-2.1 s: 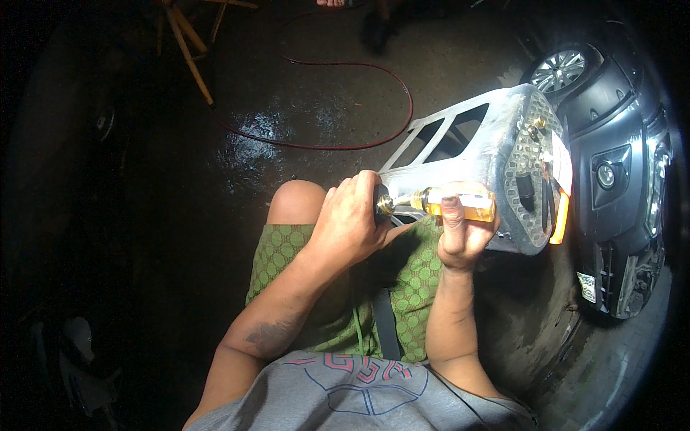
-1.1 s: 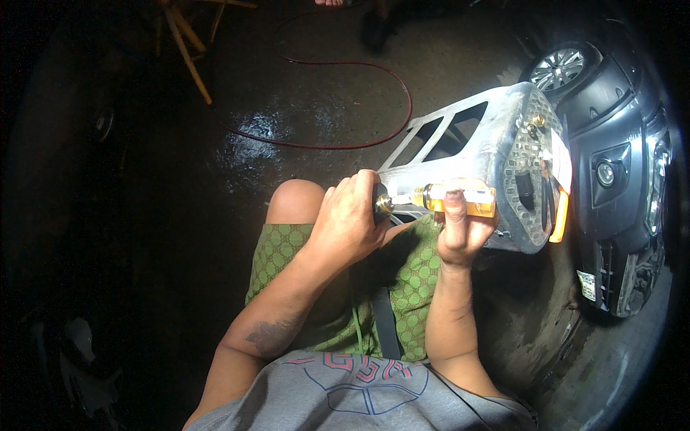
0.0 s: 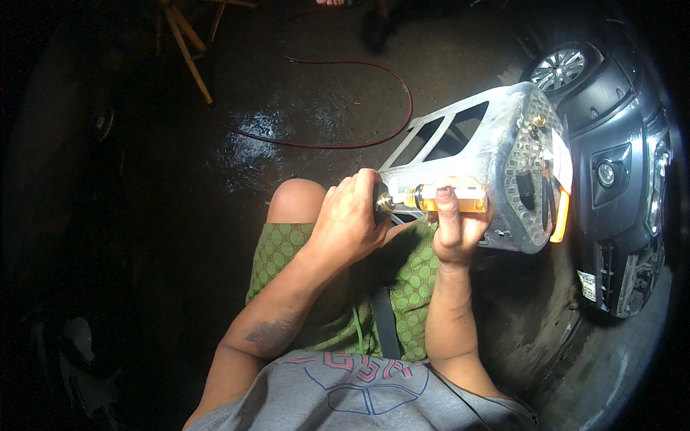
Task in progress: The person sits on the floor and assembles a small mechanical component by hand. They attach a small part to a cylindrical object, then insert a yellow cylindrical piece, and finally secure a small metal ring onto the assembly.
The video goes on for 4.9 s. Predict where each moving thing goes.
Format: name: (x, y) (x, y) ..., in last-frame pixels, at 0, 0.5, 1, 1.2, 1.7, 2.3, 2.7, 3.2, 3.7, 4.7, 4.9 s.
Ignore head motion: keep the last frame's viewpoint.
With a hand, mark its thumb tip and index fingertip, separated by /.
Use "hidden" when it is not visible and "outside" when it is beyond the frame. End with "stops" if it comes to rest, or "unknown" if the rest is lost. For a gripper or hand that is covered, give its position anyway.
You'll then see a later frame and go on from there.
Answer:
black and pink vape device: (381, 201) (377, 200) (376, 199) (376, 199) (375, 200) (349, 198) (343, 197) (369, 212) (374, 210) stops
dropper bottle of amber liquid: (446, 198) (439, 201) (443, 196) (445, 203) (448, 202) (474, 188) (465, 190) (447, 194) (449, 199) (453, 204) (458, 203)
left hand: (382, 211)/(377, 180) (382, 211)/(374, 178) (383, 211)/(372, 177) (382, 212)/(373, 177) (387, 210)/(375, 176) (350, 181)/(368, 171) (336, 160)/(370, 167) (402, 232)/(392, 204) (404, 238)/(395, 201) (402, 225)/(388, 190) (403, 223)/(387, 190)
right hand: (444, 186)/(443, 182) (430, 194)/(436, 186) (443, 190)/(438, 182) (446, 195)/(443, 180) (451, 202)/(442, 181) (499, 198)/(467, 165) (477, 205)/(454, 168) (432, 200)/(441, 184) (440, 202)/(451, 183) (447, 204)/(452, 187) (451, 203)/(455, 185)

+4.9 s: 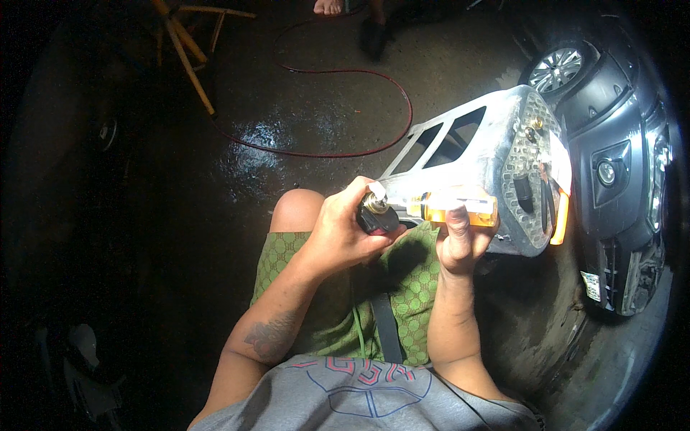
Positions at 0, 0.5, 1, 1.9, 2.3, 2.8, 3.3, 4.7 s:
dropper bottle of amber liquid: (455, 209) (455, 202) (444, 204) (451, 209) (440, 205) (444, 201) (438, 211) (454, 198)
right hand: (448, 209)/(452, 191) (451, 201)/(454, 185) (435, 207)/(440, 190) (443, 208)/(447, 191) (431, 206)/(437, 191) (434, 205)/(438, 188) (429, 217)/(433, 197) (458, 194)/(452, 179)

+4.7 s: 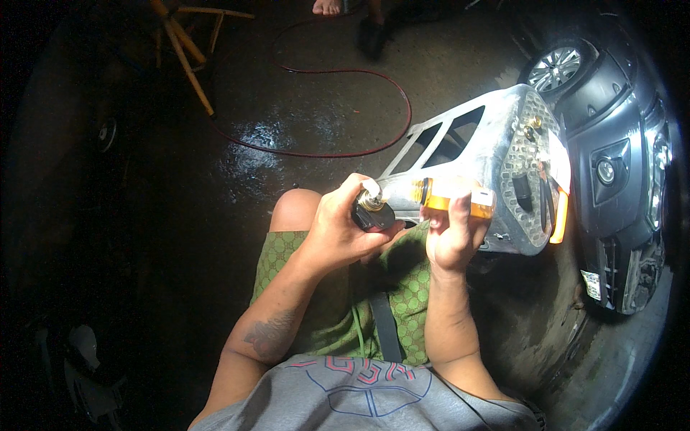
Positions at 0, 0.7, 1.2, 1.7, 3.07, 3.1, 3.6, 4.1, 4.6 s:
black and pink vape device: (373, 214) (368, 214) (364, 219) (368, 223) (367, 222) (367, 222) (368, 219) (367, 219) (351, 213)
dropper bottle of amber liquid: (453, 197) (432, 200) (443, 198) (434, 186) (428, 187) (428, 187) (430, 187) (434, 191) (468, 200)
left hand: (397, 229)/(378, 196) (394, 233)/(380, 199) (394, 245)/(388, 209) (393, 252)/(390, 214) (394, 248)/(399, 201) (394, 248)/(399, 201) (395, 246)/(398, 204) (393, 247)/(396, 203) (378, 233)/(363, 206)
right hand: (457, 193)/(450, 179) (427, 204)/(427, 183) (444, 202)/(439, 181) (433, 194)/(435, 176) (425, 188)/(427, 177) (425, 188)/(427, 176) (431, 185)/(428, 177) (436, 185)/(433, 178) (436, 210)/(449, 184)

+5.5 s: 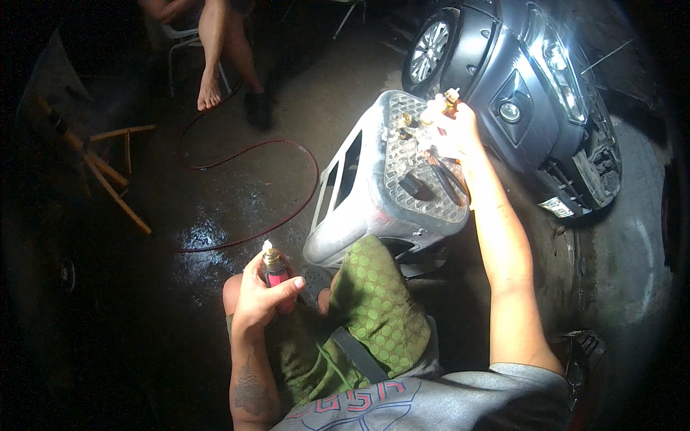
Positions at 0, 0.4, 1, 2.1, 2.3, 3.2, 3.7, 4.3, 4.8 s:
black and pink vape device: (278, 277) (279, 277) (278, 277) (296, 277) stops
small thin metal tool: hidden hidden hidden (401, 181) (340, 239) (306, 254) (303, 261) (309, 263) (300, 261)
left hand: (303, 282)/(286, 266) (305, 283)/(287, 269) (306, 282)/(289, 267) (317, 288)/(296, 263) stops
right hand: (429, 115)/(434, 103) (434, 120)/(448, 117) (416, 136)/(424, 138) (404, 180)/(405, 172) (344, 240)/(344, 230) (311, 254)/(309, 249) (311, 260)/(311, 257) (316, 259)/(318, 256) (309, 257)/(310, 255)

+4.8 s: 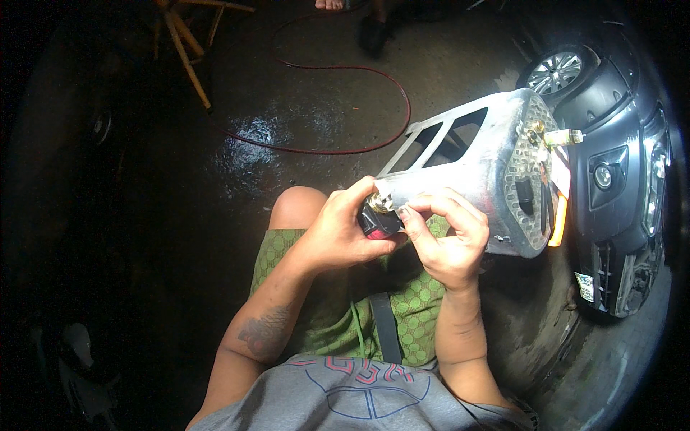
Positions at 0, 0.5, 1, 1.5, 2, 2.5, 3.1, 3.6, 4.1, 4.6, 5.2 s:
small thin metal tool: (398, 209) (397, 208) (409, 210) (399, 210) (401, 214) (395, 215) (400, 209) (405, 216) (415, 206) (402, 207) (405, 212)
right hand: (409, 209)/(413, 208) (406, 212)/(412, 208) (415, 214)/(422, 210) (407, 214)/(416, 212) (411, 217)/(421, 215) (401, 220)/(410, 220) (406, 215)/(414, 217) (415, 215)/(424, 212) (420, 213)/(426, 209) (406, 212)/(413, 209) (415, 217)/(423, 212)

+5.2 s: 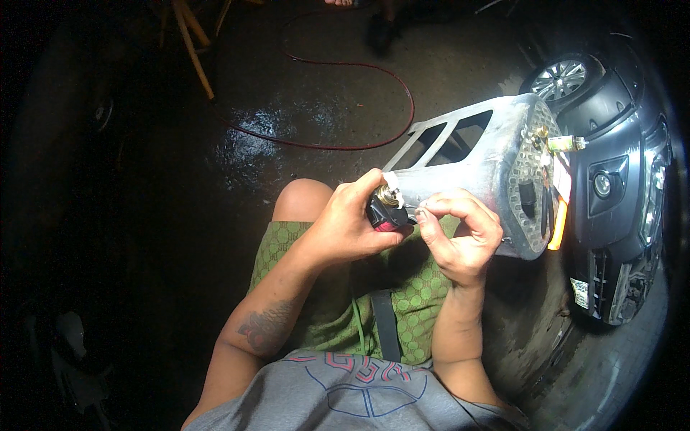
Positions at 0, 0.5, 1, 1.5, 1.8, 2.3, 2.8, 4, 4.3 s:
small thin metal tool: (412, 208) (408, 208) (402, 200) (408, 204) (403, 200) (398, 198) (406, 203) (418, 199) (411, 199)
right hand: (422, 214)/(430, 209) (418, 212)/(425, 208) (411, 206)/(417, 202) (418, 208)/(425, 205) (412, 204)/(420, 204) (410, 205)/(412, 196) (415, 210)/(421, 204) (427, 204)/(433, 200) (417, 205)/(423, 200)

